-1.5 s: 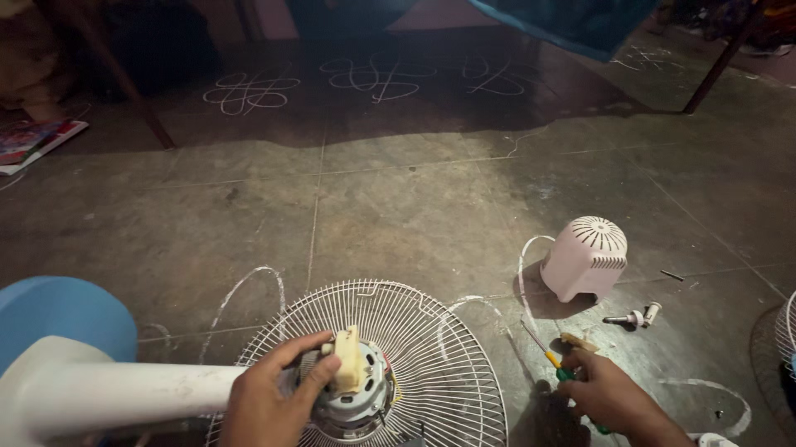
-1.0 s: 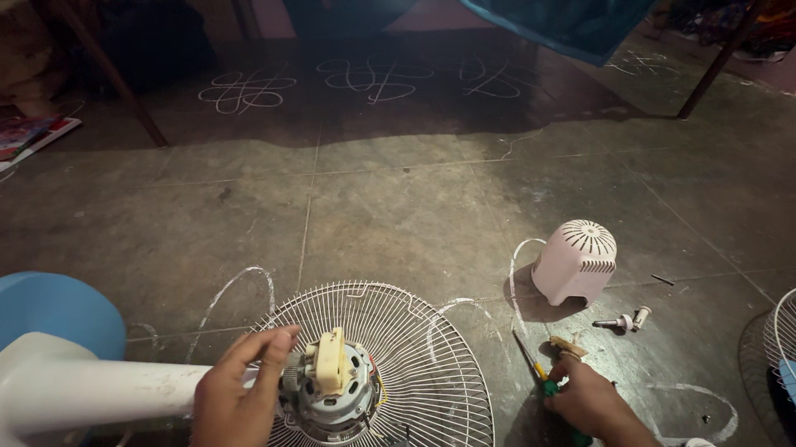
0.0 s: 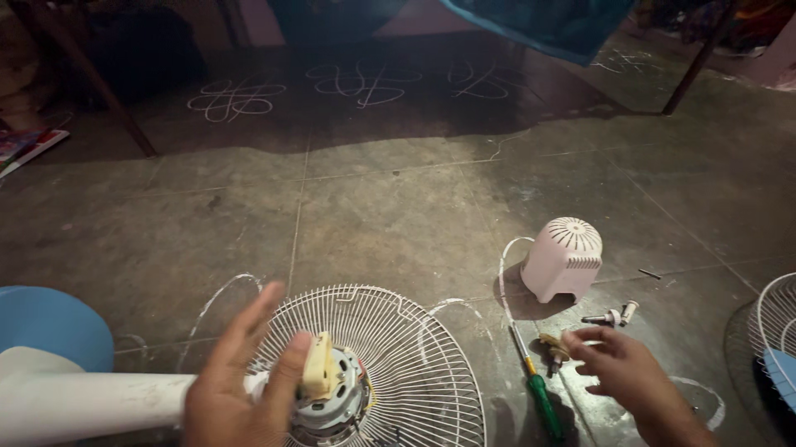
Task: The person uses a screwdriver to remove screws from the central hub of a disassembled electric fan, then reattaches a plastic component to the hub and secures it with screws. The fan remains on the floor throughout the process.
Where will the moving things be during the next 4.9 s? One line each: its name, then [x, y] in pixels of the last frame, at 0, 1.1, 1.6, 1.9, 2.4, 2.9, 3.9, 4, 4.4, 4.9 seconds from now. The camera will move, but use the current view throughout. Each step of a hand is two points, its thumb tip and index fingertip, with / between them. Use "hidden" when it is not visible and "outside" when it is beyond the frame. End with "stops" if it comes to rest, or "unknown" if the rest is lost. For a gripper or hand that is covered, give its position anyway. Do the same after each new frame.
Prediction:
cream plastic gearbox cover with shaft: [552, 348] [552, 348] [552, 348] [557, 350] [523, 353] [452, 382] [387, 353] [383, 352] [367, 359] [353, 360]
left hand: [300, 346]/[271, 299] [569, 311]/[546, 299] [573, 361]/[565, 322] [577, 361]/[559, 318] [548, 371]/[520, 329] [466, 411]/[443, 353] [271, 361]/[260, 339] [281, 361]/[274, 342] [294, 355]/[296, 340] [293, 354]/[298, 336]
right hand: [565, 332]/[571, 342] outside/[715, 345] outside outside/[760, 362] [550, 343]/[526, 354] [475, 398]/[456, 381] [370, 375]/[371, 330] [368, 373]/[372, 326] [356, 377]/[363, 327] [339, 386]/[345, 327]

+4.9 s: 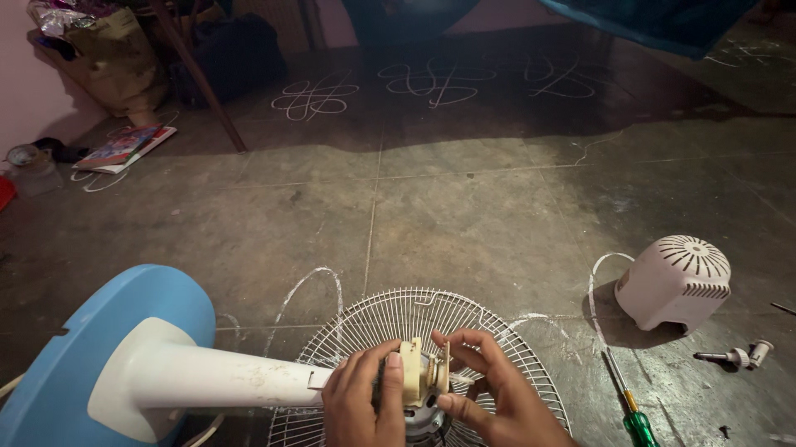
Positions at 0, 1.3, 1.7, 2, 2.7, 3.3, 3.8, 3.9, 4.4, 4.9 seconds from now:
cream plastic gearbox cover with shaft: [442, 371] [435, 367] [437, 369] [438, 367] [455, 363] [458, 368] [449, 373] [448, 373] [437, 371] [433, 371]
left hand: [392, 360]/[393, 341] [372, 353]/[381, 350] [374, 353]/[380, 359] [373, 354]/[380, 360] [374, 352]/[381, 357] [373, 352]/[380, 355] [390, 357]/[382, 342] [393, 356]/[385, 342] [388, 361]/[385, 346] [346, 354]/[376, 351]
right hand: [439, 399]/[442, 337] [430, 394]/[441, 339] [434, 395]/[442, 340] [431, 395]/[444, 338] [446, 394]/[446, 334] [444, 397]/[453, 326] [446, 403]/[440, 351] [444, 403]/[439, 343] [426, 398]/[457, 296] [423, 400]/[442, 306]

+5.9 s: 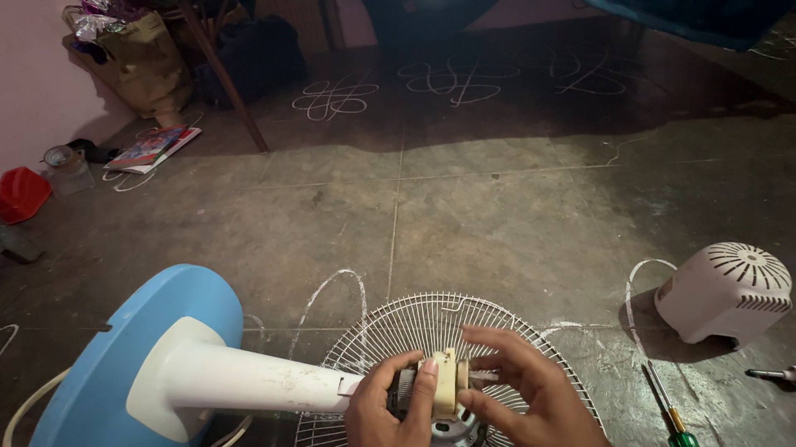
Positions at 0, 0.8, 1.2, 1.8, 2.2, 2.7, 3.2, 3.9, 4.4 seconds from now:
cream plastic gearbox cover with shaft: [465, 375] [467, 371] [483, 372] [479, 381] [479, 386] [472, 382] [462, 380] [456, 377] [454, 374]
left hand: [432, 365]/[419, 354] [458, 385]/[434, 347] [461, 388]/[435, 354] [471, 393]/[425, 359] [475, 395]/[427, 353] [473, 390]/[426, 357] [482, 424]/[432, 350] [458, 420]/[427, 345] [462, 410]/[426, 345]
right hand: [465, 397]/[463, 335] [471, 399]/[456, 347] [486, 398]/[476, 347] [484, 364]/[478, 376] [482, 361]/[479, 390] [483, 363]/[473, 380] [472, 361]/[464, 367] [466, 396]/[456, 356] [458, 398]/[452, 353]

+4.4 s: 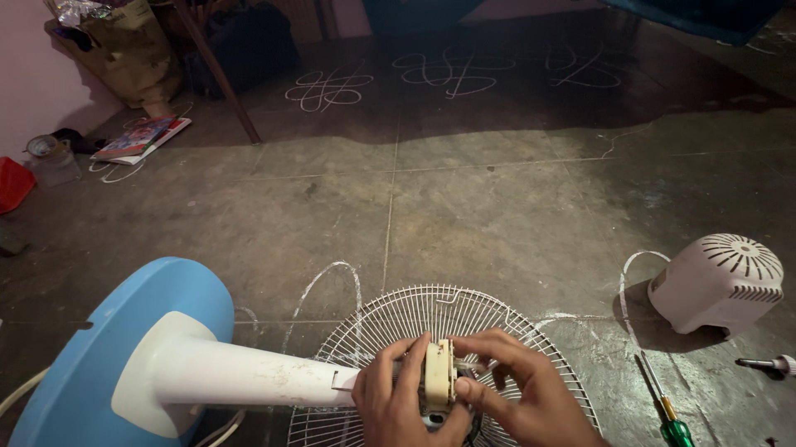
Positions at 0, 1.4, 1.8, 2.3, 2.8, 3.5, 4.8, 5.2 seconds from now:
table fan with blue base and wire guard: [346, 385] [346, 385] [346, 385] [344, 401] [367, 322] [374, 317] [378, 306] [378, 306]
cream plastic gearbox cover with shaft: [451, 372] [458, 372] [446, 364] [426, 364] stops
left hand: [458, 403]/[421, 338] [467, 394]/[435, 341] [442, 380]/[430, 340] [444, 400]/[416, 360] [442, 366]/[430, 321] [416, 382]/[392, 344] [408, 381]/[389, 345] [405, 377]/[396, 345]
right hand: [454, 392]/[447, 347] [453, 413]/[445, 351] [445, 411]/[433, 353] outside/[493, 334] [473, 428]/[538, 349] outside/[532, 400] [749, 443]/[755, 433] [731, 428]/[747, 418]

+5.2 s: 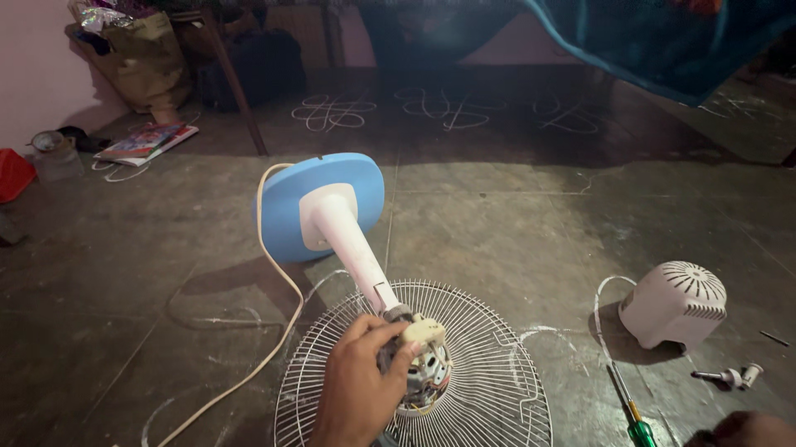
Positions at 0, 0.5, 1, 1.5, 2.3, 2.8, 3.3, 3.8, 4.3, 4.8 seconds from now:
green-handled screwdriver: [636, 415] [636, 415] [636, 415] [636, 415] [636, 415] [636, 415] [636, 415] [622, 393] [604, 409] outside
left hand: [415, 348]/[407, 324] [433, 334]/[413, 306] [433, 337]/[423, 311] [431, 340]/[422, 314] [432, 344]/[424, 318] [435, 344]/[424, 315] [435, 344]/[423, 316] [433, 339]/[421, 317] [437, 345]/[425, 316] [436, 346]/[442, 326]
right hand: [693, 436]/[707, 427] [550, 374]/[553, 364] [449, 344]/[453, 339] [446, 341]/[450, 334] [446, 345]/[450, 341] [448, 342]/[453, 344] [457, 331]/[444, 349] [592, 386]/[641, 385] [604, 406]/[598, 405] [539, 409]/[515, 429]

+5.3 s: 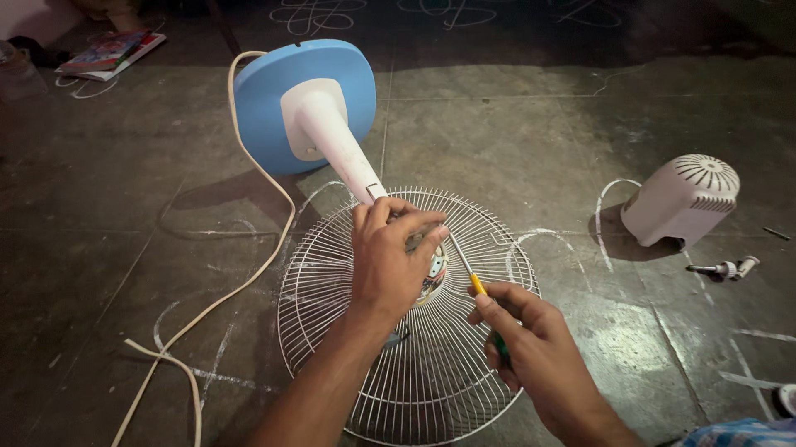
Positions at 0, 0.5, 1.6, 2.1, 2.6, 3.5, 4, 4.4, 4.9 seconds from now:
left hand: [446, 234]/[442, 218] [440, 234]/[440, 215] [443, 235]/[445, 221] [444, 231]/[444, 221] [445, 222]/[438, 213] [443, 219]/[436, 211] [436, 217]/[435, 211] stops
right hand: [479, 299]/[471, 297] [476, 304]/[474, 293] [473, 305]/[471, 295] [481, 314]/[491, 288] [499, 301]/[489, 298] [492, 308]/[494, 297] [497, 312]/[503, 304] [495, 316]/[513, 299] [501, 291]/[484, 312]

